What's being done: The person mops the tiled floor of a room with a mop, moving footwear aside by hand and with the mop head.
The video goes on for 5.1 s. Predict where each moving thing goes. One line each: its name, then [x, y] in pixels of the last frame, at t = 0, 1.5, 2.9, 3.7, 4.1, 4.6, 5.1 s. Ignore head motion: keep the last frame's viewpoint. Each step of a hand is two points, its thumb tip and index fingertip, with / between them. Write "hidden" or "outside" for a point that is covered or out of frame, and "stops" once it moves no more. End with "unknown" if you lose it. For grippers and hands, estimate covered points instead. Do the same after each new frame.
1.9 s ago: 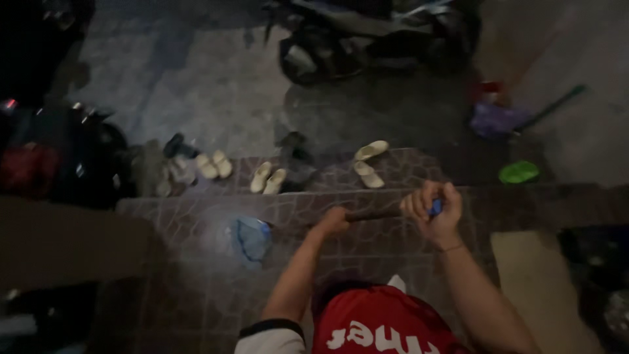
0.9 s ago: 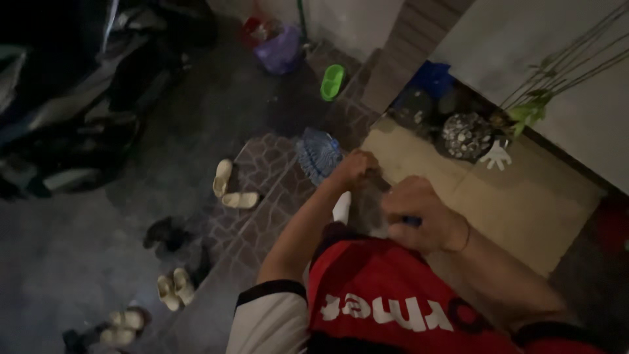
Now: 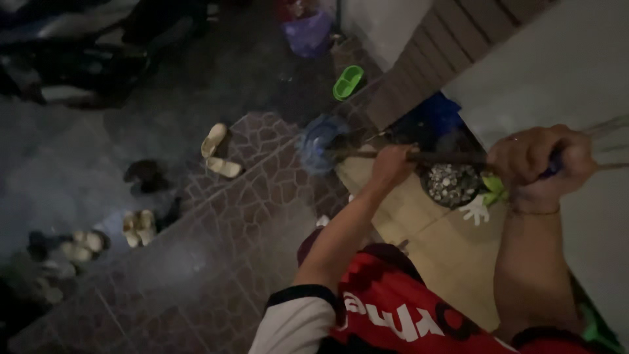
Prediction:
blue string mop with dark handle: [371, 154] outside outside outside outside outside outside
left hand: [416, 157]/[411, 159] outside outside outside outside outside outside
right hand: [571, 153]/[536, 177] outside outside outside outside outside outside

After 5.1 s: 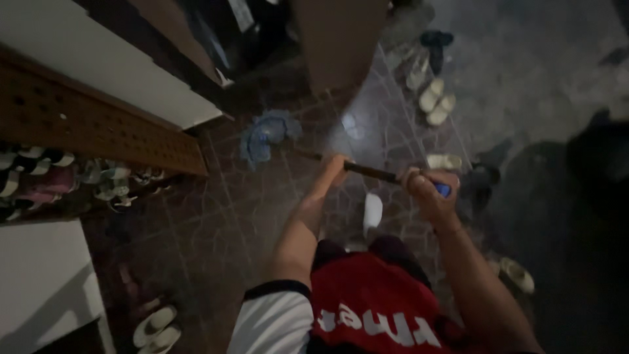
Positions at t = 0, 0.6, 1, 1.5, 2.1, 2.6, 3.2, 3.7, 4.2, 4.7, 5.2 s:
blue string mop with dark handle: [320, 157] [272, 128] [307, 124] [378, 116] [285, 106] [317, 84] [479, 47] [413, 74] [316, 101] [409, 55] [483, 27]
left hand: [352, 161]/[349, 164] [300, 147]/[299, 151] [346, 139]/[344, 141] [417, 119]/[413, 122] [321, 115]/[320, 117] [354, 96]/[347, 101] [517, 64]/[507, 69] [444, 84]/[444, 82] [339, 115]/[339, 116] [441, 72]/[442, 74] [513, 46]/[506, 48]
right hand: [419, 179]/[419, 195] [352, 115]/[352, 135] [414, 108]/[413, 133] [538, 71]/[531, 107] [373, 52]/[379, 74] [441, 1]/[447, 35] outside outside/[586, 16] [415, 52]/[412, 73] outside outside

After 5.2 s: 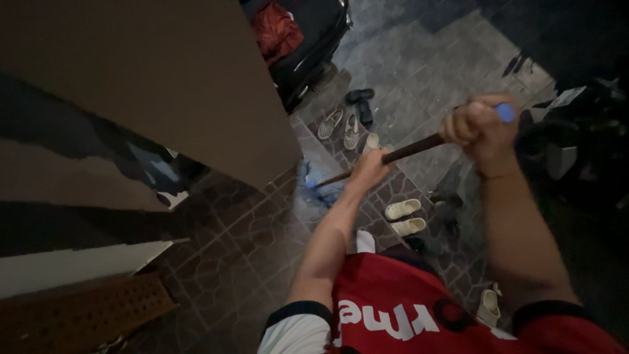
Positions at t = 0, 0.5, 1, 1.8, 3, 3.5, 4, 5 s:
blue string mop with dark handle: [352, 173] [289, 208] [252, 239] [332, 177] [264, 248] [367, 249] [379, 249] [455, 314]
left hand: [394, 159]/[391, 158] [327, 195]/[326, 196] [293, 231]/[294, 228] [374, 171]/[378, 168] [303, 241]/[302, 238] [401, 243]/[401, 240] [403, 253]/[404, 252] [470, 330]/[465, 324]
right hand: [474, 104]/[484, 133] [368, 149]/[377, 169] [336, 208]/[342, 230] [440, 148]/[447, 176] [351, 219]/[357, 242] [451, 340]/[462, 344] [498, 333]/[492, 340] outside

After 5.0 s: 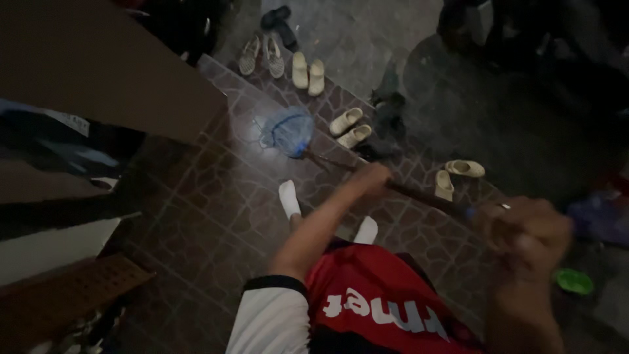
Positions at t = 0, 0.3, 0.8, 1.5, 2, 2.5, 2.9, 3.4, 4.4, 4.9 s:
blue string mop with dark handle: [352, 170] [377, 183] [290, 142] [325, 117] [303, 128] [444, 250] [466, 292] [339, 215] [367, 196] [310, 177]
left hand: [389, 190]/[386, 188] [401, 208]/[403, 206] [309, 165]/[308, 159] [344, 147]/[349, 142] [324, 149]/[322, 143] [446, 253]/[441, 247] [464, 284]/[455, 281] [354, 218]/[356, 214] [407, 209]/[405, 206] [341, 182]/[344, 180]
right hand: [525, 235]/[519, 254] [560, 270]/[550, 281] [358, 192]/[369, 202] [438, 153]/[429, 173] [367, 167]/[360, 183] outside outside [436, 275]/[429, 281] [590, 323]/[551, 310] [430, 221]/[418, 227]

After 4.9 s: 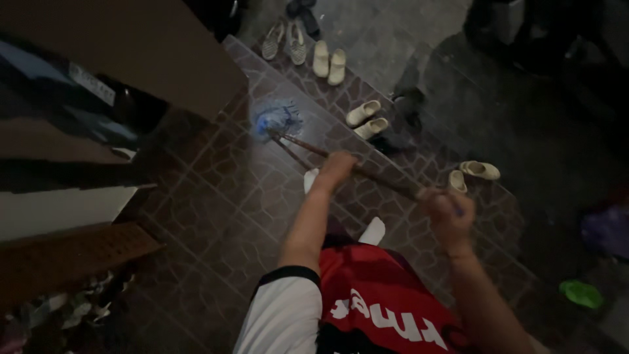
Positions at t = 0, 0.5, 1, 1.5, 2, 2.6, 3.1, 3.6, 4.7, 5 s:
blue string mop with dark handle: [324, 154] [285, 107] [282, 80] [333, 114] [404, 180] [305, 120] [320, 93] [325, 126] [309, 156] [266, 144]
left hand: [353, 166]/[357, 164] [328, 147]/[330, 139] [318, 112]/[317, 110] [371, 138]/[370, 133] [433, 198]/[429, 193] [332, 146]/[334, 140] [367, 130]/[356, 129] [349, 155]/[349, 147] [341, 171]/[346, 167] [302, 159]/[296, 158]
right hand: [441, 199]/[429, 205] [394, 132]/[398, 152] [362, 114]/[354, 120] [466, 156]/[461, 183] [610, 263]/[598, 278] [369, 179]/[375, 185] [404, 149]/[405, 158] [403, 167]/[405, 175] [402, 195]/[401, 211] [319, 191]/[331, 206]

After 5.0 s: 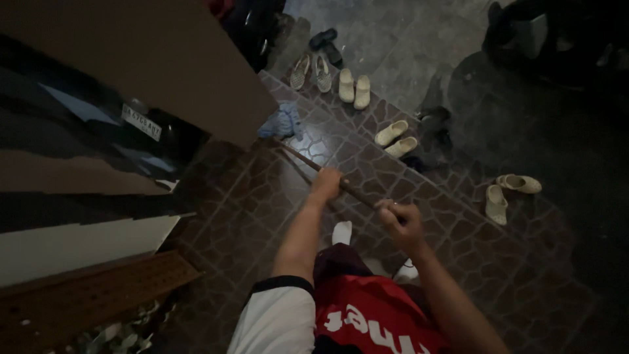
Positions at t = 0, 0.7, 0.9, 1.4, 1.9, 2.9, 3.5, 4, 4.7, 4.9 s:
blue string mop with dark handle: [316, 167] [471, 264] [481, 268] [411, 187] [439, 186] [372, 209] [383, 231] [478, 327] [373, 189] [375, 190]
left hand: [346, 181]/[340, 180] [518, 280]/[504, 278] [516, 285]/[511, 281] [435, 197]/[428, 195] [460, 204]/[462, 199] [396, 216]/[401, 213] [417, 240]/[403, 237] [503, 330]/[488, 326] [388, 214]/[390, 207] [402, 216]/[393, 209]
right hand: [383, 209]/[395, 224] outside outside [546, 237]/[542, 259] [610, 257]/[605, 285] [476, 256]/[482, 276] [474, 324]/[494, 332] outside [453, 248]/[455, 262] [461, 256]/[467, 270]

